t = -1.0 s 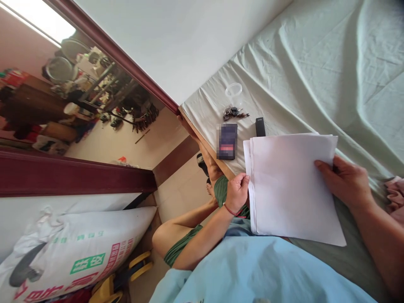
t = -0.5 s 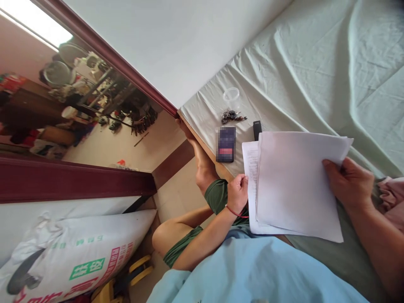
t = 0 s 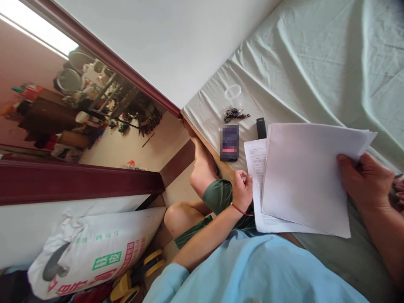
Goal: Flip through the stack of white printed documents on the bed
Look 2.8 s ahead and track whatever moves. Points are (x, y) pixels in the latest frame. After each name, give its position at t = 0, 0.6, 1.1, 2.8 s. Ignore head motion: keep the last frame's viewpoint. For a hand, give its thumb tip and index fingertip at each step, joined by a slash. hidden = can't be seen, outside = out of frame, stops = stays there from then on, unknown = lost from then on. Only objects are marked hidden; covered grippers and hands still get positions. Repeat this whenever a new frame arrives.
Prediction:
stack of white printed documents: (271, 194) (275, 193) (271, 180) (281, 182)
blank white paper sheet: (308, 178) (311, 179) (328, 166) hidden
left hand: (251, 175)/(246, 176) (253, 176)/(253, 178) (251, 176)/(245, 172) (252, 177)/(249, 185)
right hand: (340, 160)/(349, 168) (340, 159)/(347, 168) (350, 155)/(357, 148) unknown

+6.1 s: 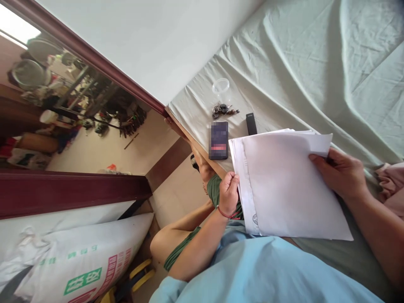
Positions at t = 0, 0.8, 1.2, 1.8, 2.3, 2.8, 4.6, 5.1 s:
stack of white printed documents: (281, 183) (258, 183) (277, 179) (275, 180) (259, 182) (257, 184) (265, 180) (275, 179)
blank white paper sheet: (292, 185) (308, 170) (357, 188) (355, 181) (318, 181) (304, 168) (316, 155) (383, 154)
right hand: (312, 156)/(313, 160) (326, 151)/(330, 142) (341, 148)/(345, 138) (344, 143)/(345, 135) (327, 149)/(334, 143) (327, 148)/(333, 143) (342, 144)/(346, 135) (347, 141)/(342, 142)

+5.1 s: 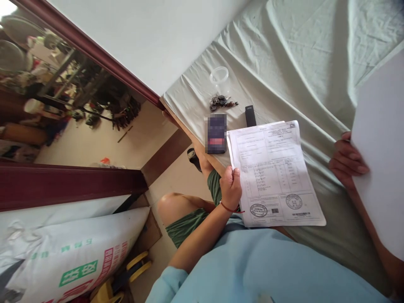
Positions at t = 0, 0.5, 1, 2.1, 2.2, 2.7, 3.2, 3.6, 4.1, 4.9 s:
stack of white printed documents: (273, 175) (273, 175) (264, 180) (278, 178) (278, 178) (278, 179) (278, 179) (269, 179) (267, 180) (269, 186)
blank white paper sheet: (382, 151) (358, 181) (291, 169) (280, 177) (279, 177) (280, 179) (281, 179) (270, 180) (268, 182) (269, 186)
left hand: (236, 169)/(235, 179) (237, 168)/(235, 179) (239, 168)/(238, 180) (242, 168)/(239, 180) (242, 168)/(240, 180) (241, 169)/(239, 180) (242, 169)/(239, 181) (233, 180)/(232, 189) (233, 184)/(233, 190) (235, 187)/(237, 189)
right hand: (347, 138)/(342, 139) (333, 145)/(332, 148) (316, 150)/(323, 140) (301, 156)/(305, 151) (300, 156)/(304, 152) (299, 158)/(302, 153) (300, 159)/(303, 151) (312, 153)/(309, 154) (334, 87)/(331, 85) (246, 146)/(240, 145)

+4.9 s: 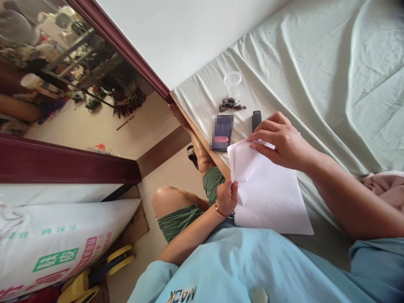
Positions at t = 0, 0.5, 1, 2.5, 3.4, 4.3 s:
stack of white printed documents: (268, 185) (269, 185) (273, 183) (270, 181) (270, 183) (251, 180)
blank white paper sheet: (269, 185) (270, 185) (273, 183) (271, 181) (270, 183) (251, 180)
left hand: (235, 184)/(236, 187) (236, 183)/(238, 185) (237, 184)/(239, 184) (237, 181)/(239, 187) (239, 185)/(243, 184) (222, 180)/(226, 183)
right hand: (253, 145)/(247, 144) (252, 139)/(250, 145) (253, 137)/(249, 142) (249, 137)/(245, 142) (245, 137)/(237, 137) (286, 133)/(284, 133)

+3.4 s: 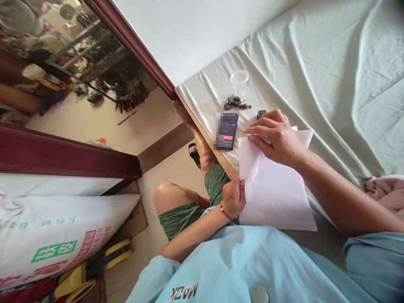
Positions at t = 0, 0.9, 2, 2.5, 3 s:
stack of white printed documents: (275, 182) (255, 179) hidden hidden (252, 176)
blank white paper sheet: (275, 182) (255, 179) (240, 205) (215, 202) (244, 182)
left hand: (243, 183)/(246, 183) (226, 178)/(229, 181) unknown
right hand: (252, 135)/(244, 136) (292, 134)/(291, 134) (271, 182)/(258, 177) (301, 255)/(254, 233) (276, 157)/(275, 151)

